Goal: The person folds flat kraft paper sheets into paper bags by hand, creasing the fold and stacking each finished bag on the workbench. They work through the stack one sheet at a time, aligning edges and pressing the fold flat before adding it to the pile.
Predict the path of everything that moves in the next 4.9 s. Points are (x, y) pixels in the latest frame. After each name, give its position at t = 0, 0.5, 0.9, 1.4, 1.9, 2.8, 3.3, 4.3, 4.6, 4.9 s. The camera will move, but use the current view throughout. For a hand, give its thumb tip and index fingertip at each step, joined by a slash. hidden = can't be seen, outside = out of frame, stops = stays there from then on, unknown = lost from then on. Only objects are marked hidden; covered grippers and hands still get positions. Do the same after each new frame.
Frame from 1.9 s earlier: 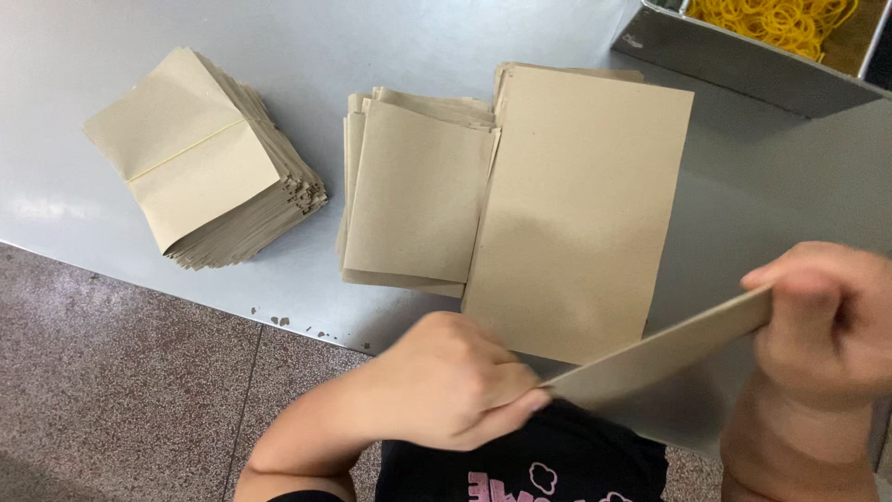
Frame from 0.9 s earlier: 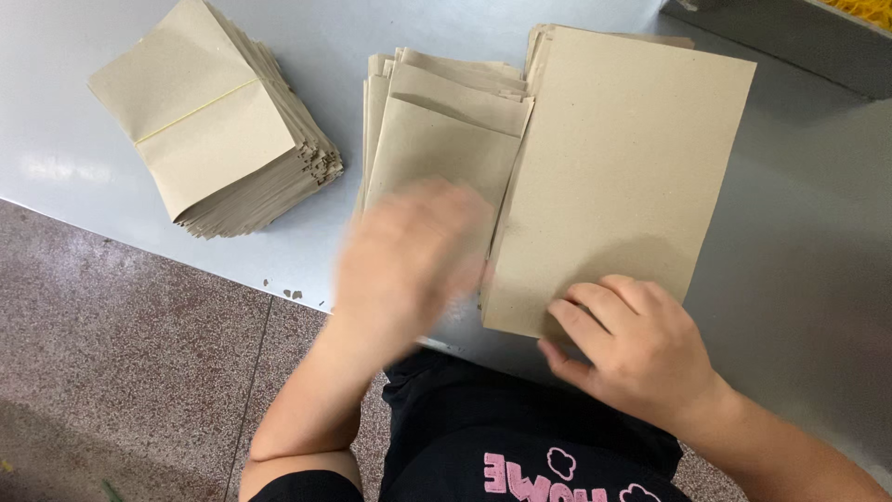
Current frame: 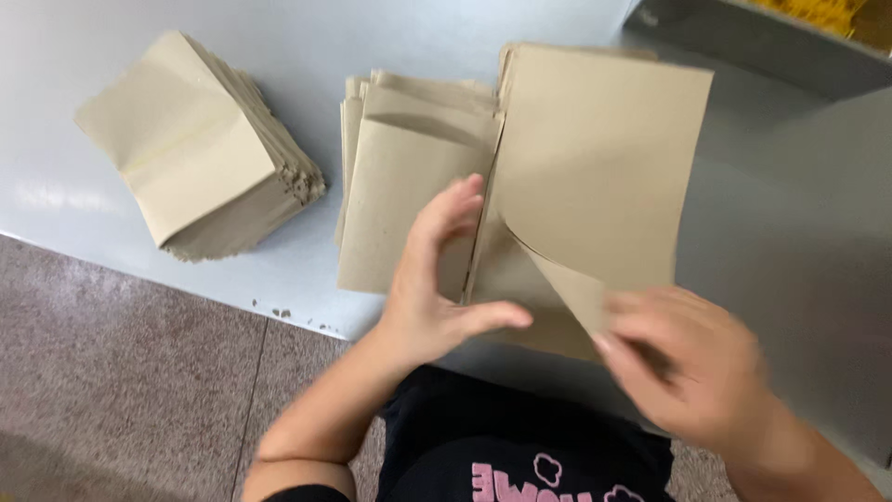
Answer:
kraft paper sheet: (596, 188) (624, 282) (594, 314) (564, 313) (410, 198) stops
kraft paper sheet: hidden (594, 183) (594, 183) (594, 183) (594, 183) (594, 189) (621, 276) (602, 374) (646, 411) (520, 234)
left hand: (532, 333)/(494, 206) (567, 299)/(577, 257) (541, 297)/(531, 296) (474, 362)/(458, 366) (380, 255)/(338, 224) (524, 317)/(507, 254) (563, 323)/(589, 238) (591, 391)/(597, 371) (569, 427)/(554, 413) (385, 295)/(388, 313)
right hand: (594, 331)/(605, 320) (667, 269)/(679, 208) (682, 281)/(736, 227) (663, 247)/(677, 244) (535, 353)/(540, 316) (563, 324)/(554, 302) (667, 291)/(719, 204) (595, 367)/(622, 340) (699, 353)/(710, 346) (631, 296)/(673, 248)

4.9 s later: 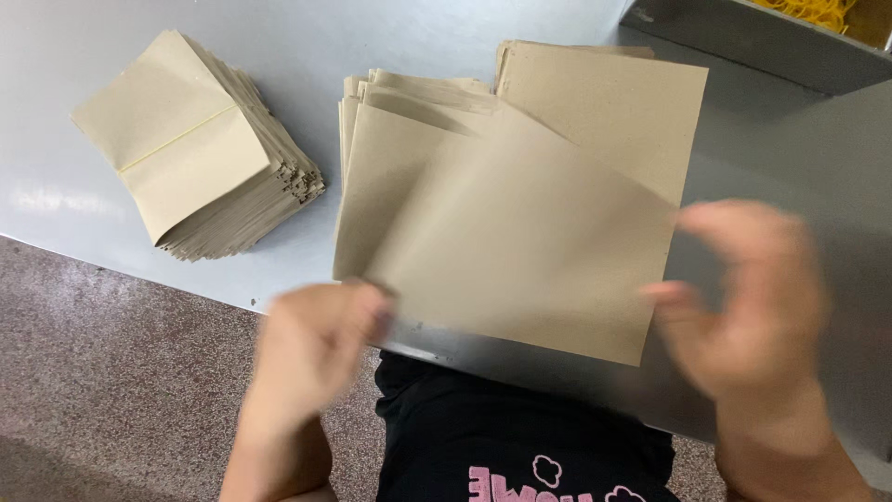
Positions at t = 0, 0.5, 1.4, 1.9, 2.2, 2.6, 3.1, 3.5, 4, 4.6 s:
kraft paper sheet: (519, 230) (417, 198) (417, 198) (417, 198) (417, 198) (417, 198) hidden hidden hidden hidden
kraft paper sheet: (606, 160) (606, 160) (593, 183) (625, 301) (590, 272) (609, 352) (473, 197) (393, 193) stops
left hand: (385, 293)/(388, 312) (400, 298)/(367, 222) (509, 313)/(508, 286) (562, 322)/(556, 268) (552, 296)/(537, 249) (591, 379)/(559, 375) (350, 275)/(348, 286) (346, 237)/(311, 227) (510, 305)/(503, 262) (495, 344)/(502, 294)
right hand: (630, 292)/(671, 244) (537, 338)/(541, 309) (545, 331)/(543, 300) (674, 307)/(729, 222) (647, 262)/(633, 236) (570, 361)/(593, 331) (599, 285)/(645, 209) (544, 358)/(538, 286) (553, 344)/(555, 327) (546, 358)/(548, 320)

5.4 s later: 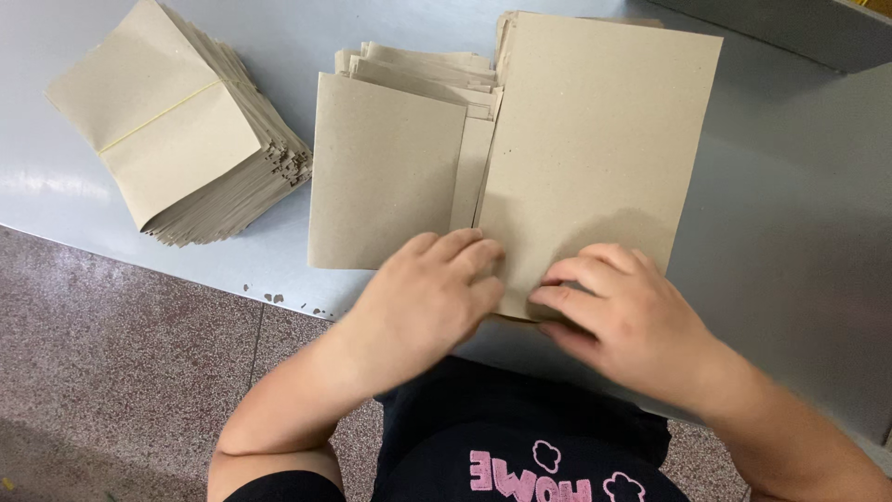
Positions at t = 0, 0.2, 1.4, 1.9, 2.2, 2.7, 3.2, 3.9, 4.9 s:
kraft paper sheet: (598, 170) (597, 166) (590, 295) (618, 308) (578, 319) (641, 385) (402, 178) stops
kraft paper sheet: hidden hidden (573, 249) (573, 249) (573, 249) (573, 249) (561, 243) (596, 170) (583, 252)
left hand: (480, 310)/(488, 288) (497, 300)/(499, 282) (542, 331)/(500, 270) (525, 303)/(518, 278) (540, 307)/(541, 300) (543, 383)/(521, 378) (351, 235)/(304, 189) (463, 322)/(465, 245) (550, 338)/(508, 149)
right hand: (546, 336)/(534, 302) (542, 323)/(532, 281) (632, 286)/(614, 265) (644, 303)/(631, 294) (646, 292)/(664, 212) (731, 299)/(731, 288) (549, 274)/(582, 171) (538, 338)/(545, 278) (659, 358)/(656, 323)

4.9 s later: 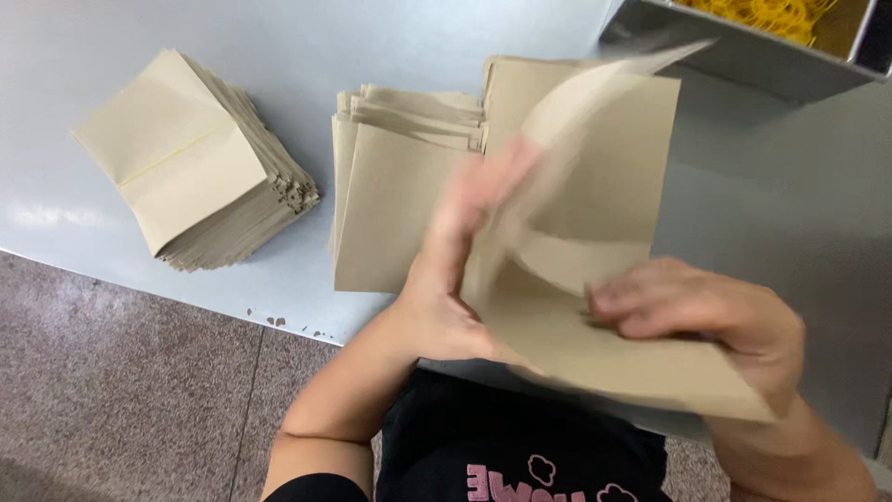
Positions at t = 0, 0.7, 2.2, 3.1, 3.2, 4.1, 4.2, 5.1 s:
kraft paper sheet: (557, 265) (562, 267) (406, 203) (406, 203) (406, 203) (406, 203) (406, 203) hidden
kraft paper sheet: (606, 181) (606, 181) (606, 181) (577, 190) (574, 188) (578, 267) (584, 281) (401, 218)
left hand: (539, 351)/(493, 177) (553, 317)/(515, 226) (369, 212)/(336, 159) (498, 336)/(497, 316) (523, 329)/(514, 284) (525, 275)/(506, 261) (536, 293)/(510, 290) (359, 221)/(310, 157)
right hand: (642, 367)/(637, 334) (619, 274)/(606, 259) (527, 358)/(533, 326) (531, 346)/(525, 313) (536, 336)/(535, 307) (656, 261)/(660, 217) (644, 280)/(670, 235) (512, 372)/(516, 297)

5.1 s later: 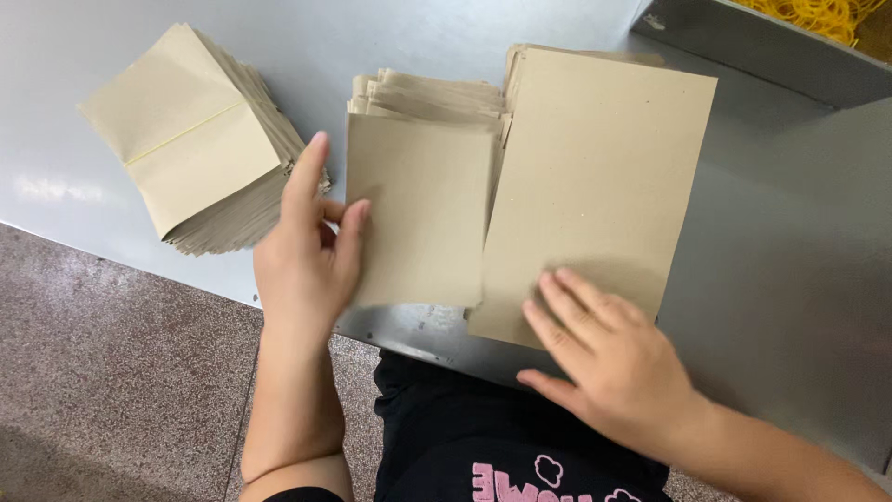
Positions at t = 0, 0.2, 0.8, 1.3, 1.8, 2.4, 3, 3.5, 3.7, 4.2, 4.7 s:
kraft paper sheet: (595, 202) (595, 202) (598, 198) (614, 271) (583, 342) (506, 264) (431, 184) stops
kraft paper sheet: hidden hidden hidden (597, 192) (597, 192) (597, 192) (597, 192) (597, 192) (597, 196) (599, 194) (628, 265)
left hand: (369, 210)/(323, 143) (374, 189)/(325, 124) (516, 344)/(476, 200) (572, 295)/(567, 264) (587, 362)/(576, 354) (407, 276)/(411, 273) (385, 272)/(406, 188) (497, 362)/(533, 299) (491, 368)/(515, 308) (512, 326)/(510, 300) (567, 318)/(588, 233)
right hand: (520, 371)/(528, 296) (537, 359)/(538, 308) (622, 348)/(606, 334) (654, 267)/(649, 229) (588, 338)/(617, 328) (599, 300)/(656, 236) (533, 348)/(536, 292) (547, 359)/(545, 289) (544, 361)/(541, 292) (546, 346)/(538, 292) (660, 282)/(706, 224)

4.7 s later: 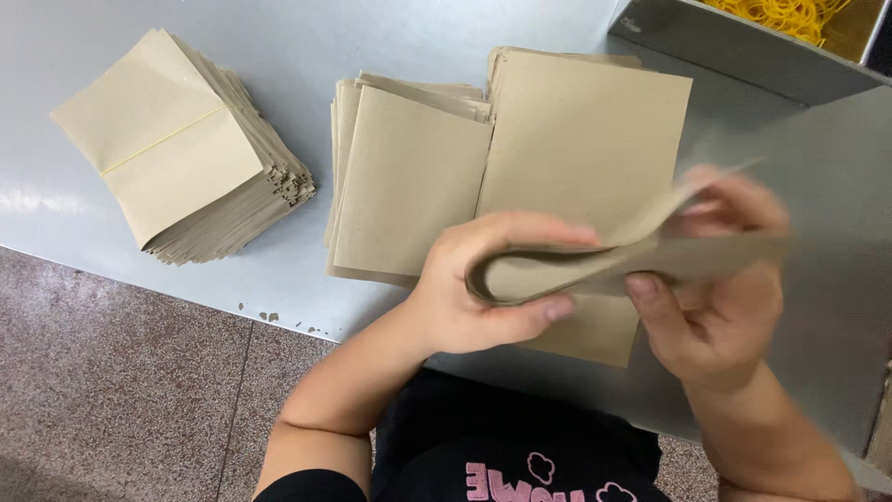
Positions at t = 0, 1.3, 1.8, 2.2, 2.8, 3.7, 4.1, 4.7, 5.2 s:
kraft paper sheet: (613, 262) (372, 163) (405, 189) (405, 189) (405, 189) (405, 189) hidden hidden hidden
kraft paper sheet: (583, 174) (583, 174) (581, 194) (635, 281) (584, 269) (562, 366) (408, 186) stops
kraft paper sheet: hidden hidden hidden (585, 170) (585, 170) (585, 170) (585, 170) (587, 195) (586, 193)
left hand: (555, 317)/(574, 232) (304, 227)/(318, 234) (440, 271)/(406, 203) (561, 341)/(561, 266) (536, 307)/(521, 244) (493, 370)/(499, 353) (367, 204)/(331, 159) (492, 346)/(501, 316) (487, 335)/(489, 316)
right hand: (645, 278)/(687, 220) (542, 344)/(568, 256) (553, 344)/(547, 326) (690, 291)/(704, 244) (636, 282)/(626, 258) (602, 305)/(629, 303) (518, 363)/(529, 316) (528, 355)/(534, 316) (533, 356)/(535, 315)

